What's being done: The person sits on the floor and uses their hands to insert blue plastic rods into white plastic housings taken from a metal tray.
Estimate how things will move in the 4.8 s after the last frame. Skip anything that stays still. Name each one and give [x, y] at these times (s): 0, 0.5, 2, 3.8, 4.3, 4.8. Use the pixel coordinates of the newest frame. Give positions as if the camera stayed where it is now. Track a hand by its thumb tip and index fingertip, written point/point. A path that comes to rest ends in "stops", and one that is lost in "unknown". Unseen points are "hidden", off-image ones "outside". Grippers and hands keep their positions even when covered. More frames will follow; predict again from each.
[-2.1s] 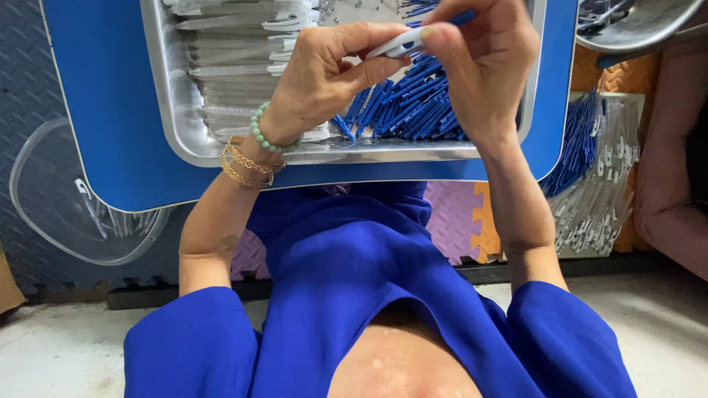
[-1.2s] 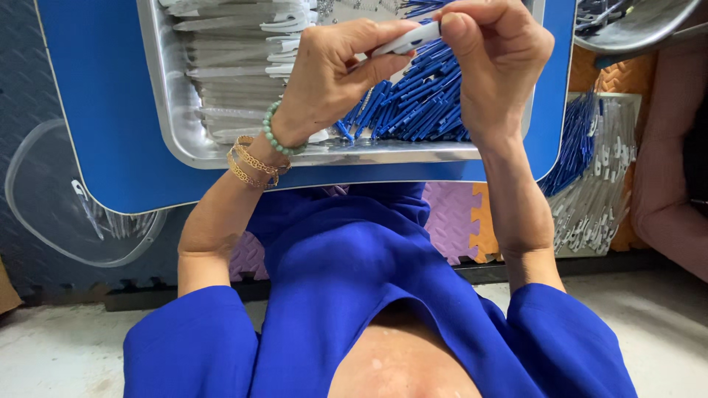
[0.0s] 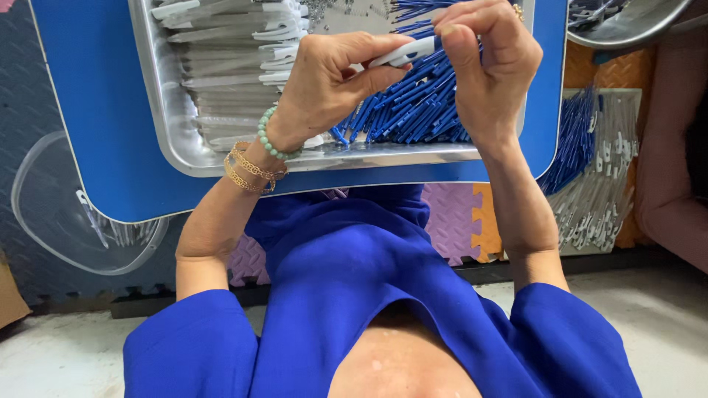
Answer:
clear pen housing with white clip: [403, 53] [406, 51] [418, 40] hidden hidden hidden
thick blue plastic rod: [438, 42] [439, 39] [455, 26] hidden hidden hidden
left hand: [405, 73]/[413, 43] [409, 72]/[417, 40] [421, 60]/[429, 32] unknown
right hand: [453, 30]/[450, 34] [450, 38]/[443, 31] [467, 33]/[454, 19] [441, 26]/outside [443, 19]/[445, 15] [452, 13]/[456, 16]

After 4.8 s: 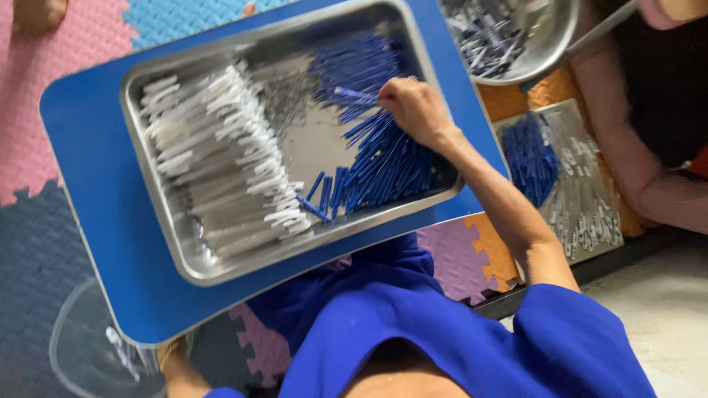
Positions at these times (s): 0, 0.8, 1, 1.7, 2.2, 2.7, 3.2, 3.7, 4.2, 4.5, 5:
thin blue ink refill: [358, 95] [358, 98] [349, 116] [357, 124] [358, 124] [358, 107] [343, 115] [338, 124] [337, 135] [336, 139] [331, 152]
right hand: [380, 100]/[384, 101] [377, 107]/[381, 108] [371, 119]/[373, 119] [378, 128]/[380, 128] [378, 130]/[381, 127] [380, 123]/[381, 120] [369, 127]/[369, 126] [363, 138]/[360, 143] [358, 150]/[356, 147] [358, 150]/[356, 151] [351, 159]/[352, 157]

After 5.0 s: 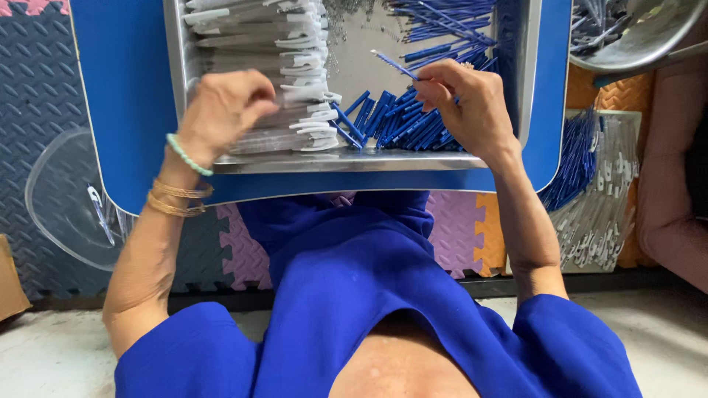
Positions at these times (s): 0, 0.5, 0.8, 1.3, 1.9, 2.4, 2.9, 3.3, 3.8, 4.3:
thin blue ink refill: [398, 66] [386, 78] [395, 67] [356, 46] [339, 47] hidden hidden hidden hidden hidden
clear pen housing with white clip: [277, 97] [313, 77] [339, 74] [356, 48] [339, 45] [373, 38] [381, 36] [396, 37] [401, 45] [405, 56]
thick blue plastic rod: hidden hidden hidden hidden [358, 101] [408, 60] [427, 56] [440, 44] [458, 26] [456, 39]
left hand: [281, 107]/[275, 101] [298, 85]/[295, 74] [316, 83]/[323, 68] [353, 76]/[351, 61] [348, 56]/[352, 34] [377, 60]/[374, 36] [390, 65]/[390, 25] [389, 63]/[401, 36] [391, 70]/[403, 51] [395, 76]/[406, 49]
right hand: [419, 83]/[417, 83] [413, 86]/[416, 80] [415, 60]/[424, 50] [408, 59]/[398, 56] [380, 92]/[373, 85] [425, 61]/[424, 52] [428, 53]/[426, 46] outside/[497, 25] [500, 1]/[485, 37] [483, 20]/[470, 26]

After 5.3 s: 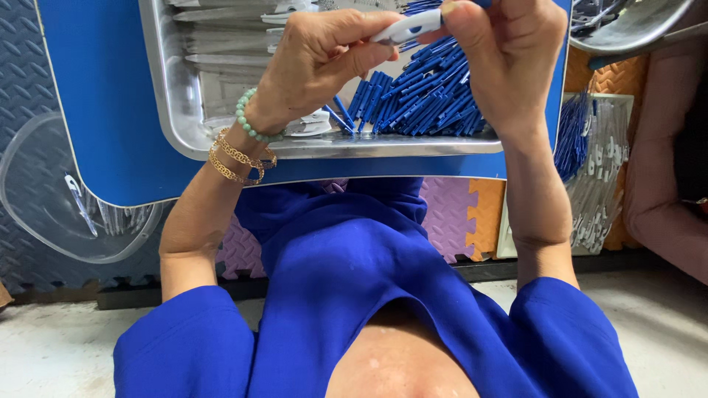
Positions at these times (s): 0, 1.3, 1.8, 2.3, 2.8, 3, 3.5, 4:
clear pen housing with white clip: [404, 30] [402, 31] [405, 31] [401, 26] [395, 27] [402, 31] [406, 30] [407, 45]
thick blue plastic rod: [445, 15] [440, 16] [443, 18] [440, 11] [432, 12] [440, 18] [453, 13] [447, 34]
left hand: [391, 54]/[405, 23] [393, 54]/[405, 28] [401, 54]/[409, 23] [391, 53]/[402, 27] [386, 54]/[395, 29] [393, 57]/[404, 30] [396, 59]/[406, 32] [399, 66]/[407, 39]
right hand: [453, 7]/[449, 9] [447, 5]/[445, 5] [447, 10]/[451, 12] [449, 4]/outside [443, 13]/[441, 4] [452, 5]/[446, 5] [462, 21]/[457, 2] [457, 27]/[456, 29]

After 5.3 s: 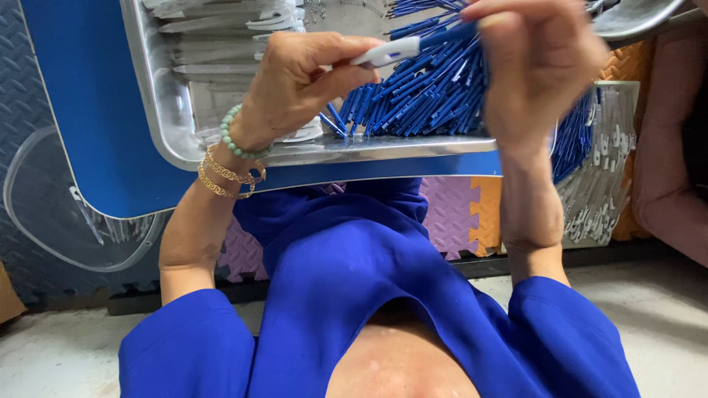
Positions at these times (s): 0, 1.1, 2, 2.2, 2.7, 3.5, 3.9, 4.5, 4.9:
thick blue plastic rod: [446, 35] [438, 37] [438, 40] [435, 39] [426, 30] [428, 39] [430, 38] [421, 25] [433, 34]
left hand: [374, 76]/[384, 52] [375, 74]/[385, 52] [378, 78]/[386, 51] [376, 77]/[388, 54] [385, 68]/[394, 40] [382, 73]/[389, 47] [384, 72]/[391, 46] [381, 66]/[385, 38] [380, 71]/[388, 47]
right hand: [500, 14]/[484, 15] [473, 6]/[487, 18] [464, 12]/[472, 24] [456, 16]/[473, 19] [430, 51]/[427, 21] [442, 30]/[444, 28] [447, 27]/[445, 28] [421, 53]/[419, 21] [439, 30]/[430, 25]

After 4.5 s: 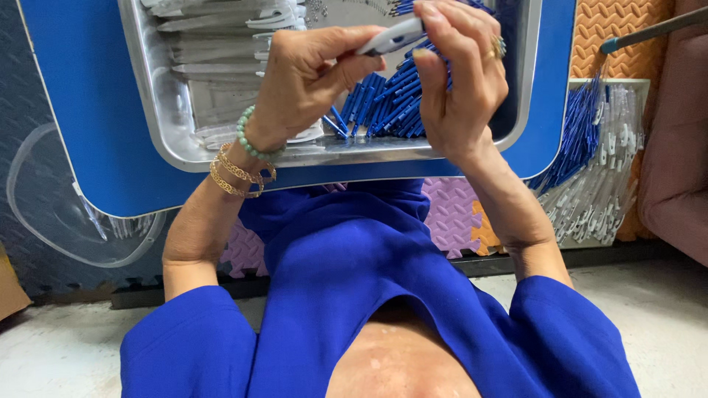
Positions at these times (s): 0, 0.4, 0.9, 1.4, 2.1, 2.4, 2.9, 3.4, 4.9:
clear pen housing with white clip: [391, 39] [392, 48] [404, 57] [387, 56] [384, 72] [408, 54] [418, 50] [406, 50] [413, 47]
thick blue plastic rod: [425, 25] [437, 35] [441, 48] [424, 43] [430, 55] [464, 37] [485, 30] [493, 15] [457, 34]
left hand: [383, 66]/[388, 37] [382, 72]/[391, 46] [394, 76]/[403, 49] [380, 76]/[388, 53] [376, 96]/[397, 62] [398, 81]/[429, 36] [398, 77]/[433, 31] [390, 75]/[421, 31] [403, 70]/[425, 29]
right hand: [425, 55]/[423, 20] [444, 30]/[434, 24] [446, 42]/[445, 40] [422, 57]/[433, 40] [454, 45]/[434, 31] [506, 13]/[483, 15] [531, 9]/[506, 2] outside [472, 50]/[473, 23]

